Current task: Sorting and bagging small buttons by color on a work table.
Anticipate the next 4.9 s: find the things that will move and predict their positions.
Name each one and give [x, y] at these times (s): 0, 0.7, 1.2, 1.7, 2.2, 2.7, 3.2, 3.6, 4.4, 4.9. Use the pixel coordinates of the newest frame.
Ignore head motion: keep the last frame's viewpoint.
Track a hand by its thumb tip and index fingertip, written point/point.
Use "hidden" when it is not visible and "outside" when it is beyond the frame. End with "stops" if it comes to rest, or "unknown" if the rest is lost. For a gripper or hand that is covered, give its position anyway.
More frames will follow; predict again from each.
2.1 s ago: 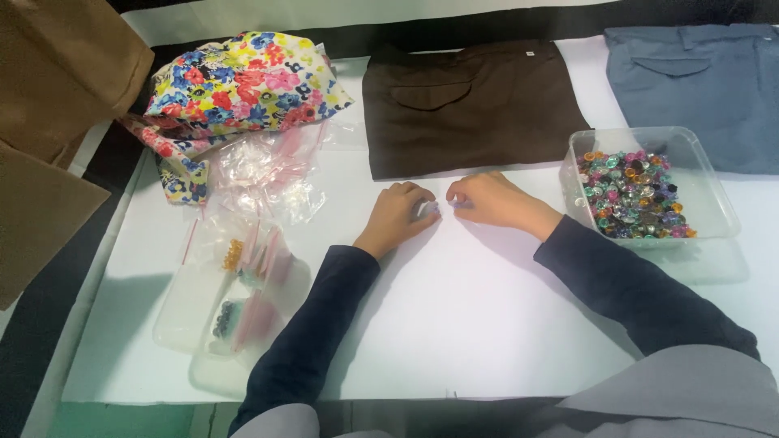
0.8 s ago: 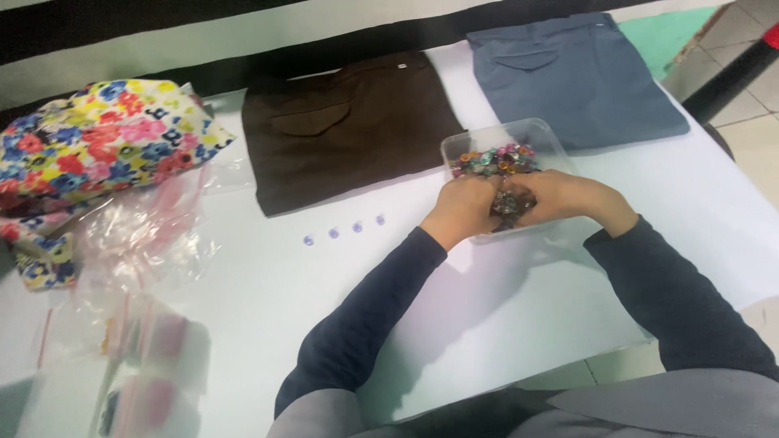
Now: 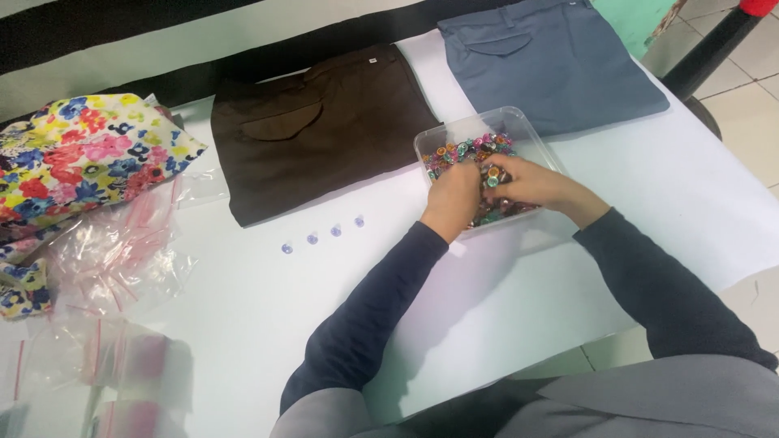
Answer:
small purple button: hidden hidden hidden hidden hidden [364, 202] [264, 249] stops
left hand: [466, 186]/[466, 180] [489, 187]/[490, 162] [486, 179]/[488, 168] [493, 177]/[496, 163] [491, 165]/[490, 154] [378, 213]/[354, 190] [273, 251]/[271, 239] [279, 246]/[280, 238] stops
right hand: [480, 199]/[476, 178] [496, 173]/[485, 159] [495, 175]/[479, 160] [492, 184]/[474, 175] [501, 188]/[480, 165] [383, 203]/[372, 194] [320, 234]/[310, 221] [311, 238]/[303, 228] [296, 245]/[291, 240] [310, 241]/[300, 230]

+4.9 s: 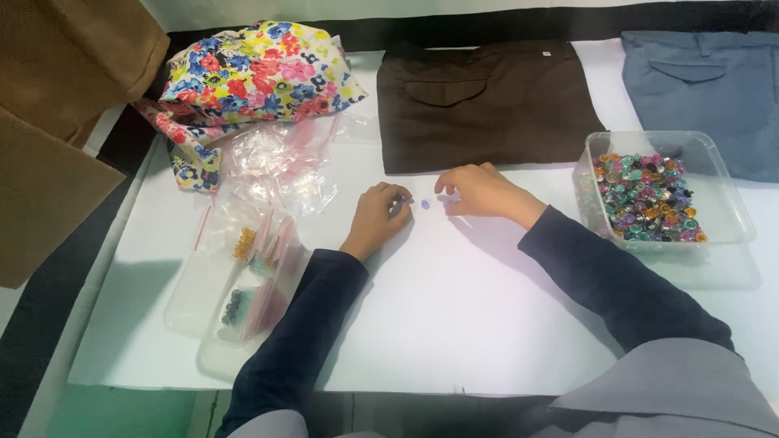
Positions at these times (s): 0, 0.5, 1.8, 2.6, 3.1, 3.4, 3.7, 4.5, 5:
left hand: [408, 205]/[410, 199] [407, 206]/[410, 199] [622, 201]/[632, 179] [620, 239]/[619, 205] [635, 197]/[638, 180] [637, 191]/[644, 173] [650, 182]/[659, 163] [667, 176]/[665, 174] [662, 177]/[647, 185]
right hand: [448, 208]/[439, 195] [447, 207]/[441, 199] [622, 211]/[623, 187] [635, 237]/[623, 209] [645, 201]/[631, 186] [655, 193]/[638, 179] [662, 188]/[647, 176] [655, 192]/[632, 181] [660, 186]/[650, 180]

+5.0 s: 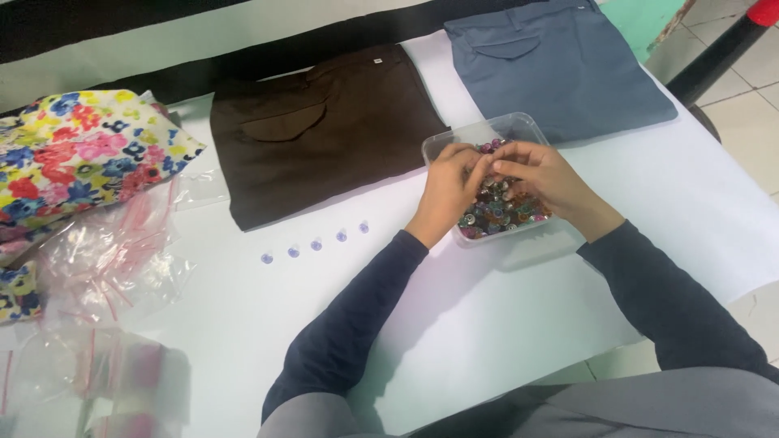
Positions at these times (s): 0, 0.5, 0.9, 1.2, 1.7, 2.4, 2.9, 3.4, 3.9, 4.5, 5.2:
small purple button: [492, 159] [409, 150] [321, 203] [338, 215] [360, 229] [352, 237] stops
left hand: [491, 157]/[485, 166] [408, 145]/[407, 142] [294, 212]/[291, 206] [271, 251]/[262, 235] [280, 241]/[281, 234] [350, 201]/[347, 184] [479, 210]/[473, 171] [453, 194]/[458, 186] [467, 169]/[467, 173] [488, 176]/[494, 163] [452, 151]/[458, 149]
right hand: [494, 166]/[487, 160] [412, 158]/[411, 146] [329, 211]/[325, 205] [360, 228]/[358, 226] [364, 226]/[360, 226] [380, 177]/[379, 170] [479, 217]/[471, 181] [476, 208]/[469, 180] [483, 172]/[467, 167] [479, 181]/[462, 188] [459, 168]/[462, 146]

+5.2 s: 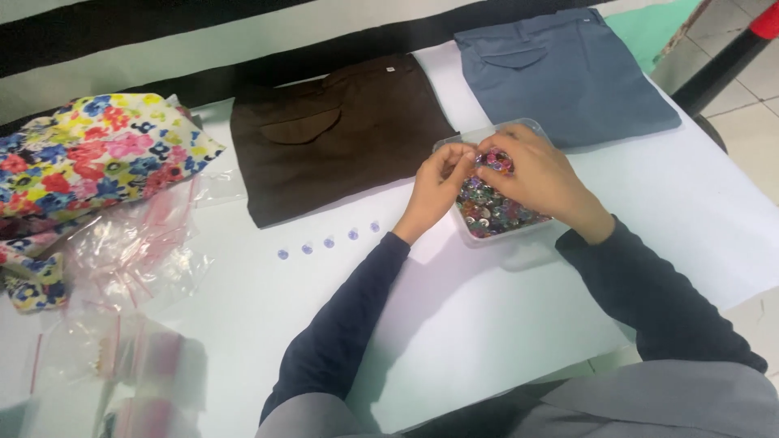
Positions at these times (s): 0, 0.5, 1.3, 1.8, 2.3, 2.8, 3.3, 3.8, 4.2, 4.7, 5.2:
small purple button: [469, 155] [342, 189] [335, 247] [338, 248] [339, 255] stops
small purple button: [353, 234] [353, 234] [353, 234] [353, 234] [335, 220] [340, 223] [336, 228] [332, 234] stops
small purple button: [375, 226] [375, 226] [375, 226] [375, 226] [358, 216] [356, 220] [353, 224] stops
left hand: [472, 155]/[477, 154] [351, 182]/[360, 179] [346, 245]/[348, 238] [347, 248]/[345, 246] [335, 225]/[334, 218] [337, 226]/[339, 220] [376, 194]/[375, 175] [471, 210]/[469, 190] [485, 211]/[464, 180] [475, 186]/[469, 171] [466, 169]/[473, 154]
right hand: [478, 172]/[480, 151] [358, 191]/[364, 184] [376, 230]/[373, 225] [374, 237]/[370, 232] [364, 220]/[356, 217] [360, 220]/[358, 217] [399, 178]/[403, 169] [493, 227]/[479, 178] [480, 222]/[476, 183] [469, 195]/[461, 175] [485, 174]/[479, 162]

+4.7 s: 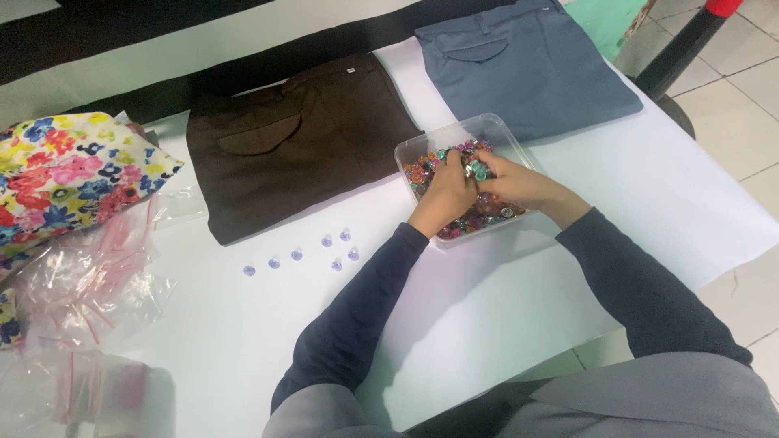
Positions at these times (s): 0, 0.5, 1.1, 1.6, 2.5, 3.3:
left hand: [468, 182]/[460, 167] [459, 166]/[464, 150] [472, 169]/[480, 153] [481, 187]/[479, 164] [474, 175]/[471, 163] [454, 166]/[467, 119]
right hand: [463, 192]/[453, 172] [477, 168]/[471, 157] [489, 143]/[472, 141] [501, 136]/[470, 144] [497, 134]/[455, 140] [477, 120]/[451, 135]

